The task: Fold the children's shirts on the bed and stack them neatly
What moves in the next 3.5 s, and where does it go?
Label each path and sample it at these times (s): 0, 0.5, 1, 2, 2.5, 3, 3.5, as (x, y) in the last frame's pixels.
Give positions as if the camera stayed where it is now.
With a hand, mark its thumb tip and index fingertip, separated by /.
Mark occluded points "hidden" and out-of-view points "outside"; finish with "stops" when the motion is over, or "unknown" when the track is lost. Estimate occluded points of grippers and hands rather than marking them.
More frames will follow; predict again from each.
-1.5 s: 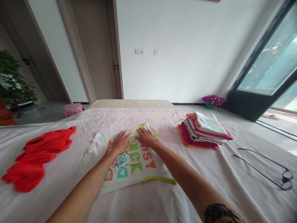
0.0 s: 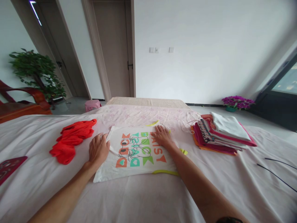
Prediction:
left hand: (109, 141)/(108, 135) (103, 167)/(102, 170) (117, 152)/(115, 152) (118, 135)/(115, 130) (117, 135)/(115, 130) (118, 135)/(115, 130) (115, 136)/(113, 130)
right hand: (153, 133)/(156, 127) (153, 133)/(156, 127) (153, 133)/(156, 127) (162, 124)/(163, 123) (156, 124)/(155, 125) (156, 129)/(154, 126) (194, 174)/(184, 171)

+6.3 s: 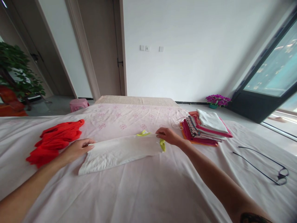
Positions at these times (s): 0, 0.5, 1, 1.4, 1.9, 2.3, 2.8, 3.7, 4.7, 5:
white printed tank top with yellow trim: (123, 151) (127, 169) (127, 162) (127, 158) (129, 153) (129, 155) stops
left hand: (95, 146)/(96, 145) (80, 185)/(78, 188) (97, 145)/(94, 142) (100, 136)/(98, 135) (101, 136)/(101, 135) (96, 150)/(98, 148) (92, 158)/(87, 159) (102, 157)/(107, 153) (120, 149)/(115, 140) (104, 150)/(100, 143)
right hand: (158, 136)/(156, 137) (172, 167)/(170, 168) (161, 139)/(162, 141) (153, 136)/(153, 135) (151, 133)/(149, 130) (160, 143)/(155, 144) (163, 145)/(160, 145) (157, 148)/(154, 146) (143, 150)/(146, 139) (149, 149)/(152, 138)

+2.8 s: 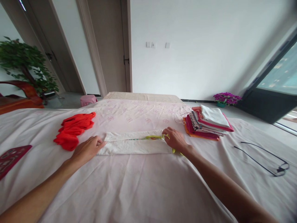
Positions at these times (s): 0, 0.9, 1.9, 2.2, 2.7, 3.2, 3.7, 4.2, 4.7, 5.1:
white printed tank top with yellow trim: (135, 144) (138, 144) (136, 144) (136, 144) (132, 146) (131, 146) (145, 145) (149, 146) (144, 145) (144, 144)
left hand: (105, 143)/(101, 144) (112, 143)/(117, 139) (128, 138)/(123, 131) (114, 138)/(111, 132) (110, 140)/(101, 140) (110, 138)/(107, 140) (138, 132)/(137, 132) (145, 134)/(145, 137) (137, 142)/(135, 134) (137, 143)/(135, 140)
right hand: (166, 136)/(163, 136) (161, 138)/(158, 137) (148, 139)/(151, 131) (153, 139)/(156, 130) (139, 147)/(139, 135) (137, 149)/(138, 138) (155, 130)/(153, 124) (157, 130)/(154, 125) (145, 145)/(146, 134) (150, 148)/(148, 141)

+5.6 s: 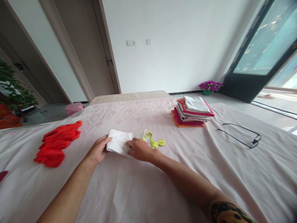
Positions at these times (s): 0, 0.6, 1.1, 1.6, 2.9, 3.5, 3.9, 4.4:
white printed tank top with yellow trim: (127, 142) (142, 143) (146, 140) (141, 143) (141, 143) (141, 143) (140, 141) (141, 140)
left hand: (114, 139)/(114, 137) (144, 132)/(140, 127) (142, 141)/(141, 133) (138, 144)/(140, 138) (131, 155)/(134, 153) (146, 167)/(146, 149) (145, 166)/(147, 150) (141, 161)/(143, 148)
right hand: (130, 151)/(130, 149) (143, 123)/(138, 129) (147, 134)/(145, 132) (141, 137)/(140, 131) (144, 133)/(143, 128) (150, 131)/(151, 126) (143, 138)/(146, 138) (146, 140)/(145, 138)

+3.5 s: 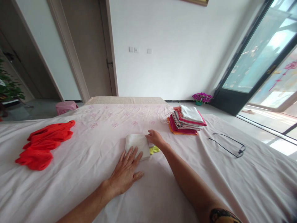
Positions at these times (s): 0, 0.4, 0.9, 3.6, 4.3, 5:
white printed tank top with yellow trim: (138, 146) (138, 146) (141, 144) hidden (192, 108) (192, 108)
left hand: (142, 173)/(143, 154) (140, 171)/(143, 155) (137, 167)/(140, 153) (119, 149)/(122, 145) (121, 150)/(125, 145) (121, 148)/(126, 144)
right hand: (147, 136)/(148, 131) (140, 143)/(143, 143) (142, 145)/(142, 143) unknown

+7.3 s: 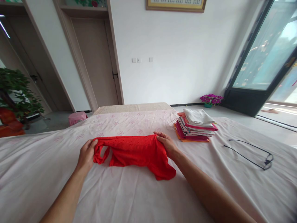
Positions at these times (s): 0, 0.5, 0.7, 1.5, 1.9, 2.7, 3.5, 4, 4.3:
red short-sleeved shirt: (135, 152) (131, 155) (120, 152) (116, 148) (130, 135) (139, 157) (139, 159) (133, 153) (138, 144)
left hand: (98, 141)/(98, 141) (120, 146)/(121, 144) (138, 157)/(137, 147) unknown
right hand: (156, 139)/(154, 134) (145, 147)/(142, 139) (142, 148)/(135, 144) (132, 135)/(131, 137) (155, 108)/(153, 110) (161, 110)/(161, 113) (136, 121)/(136, 122) (129, 130)/(129, 128) (147, 123)/(145, 122)

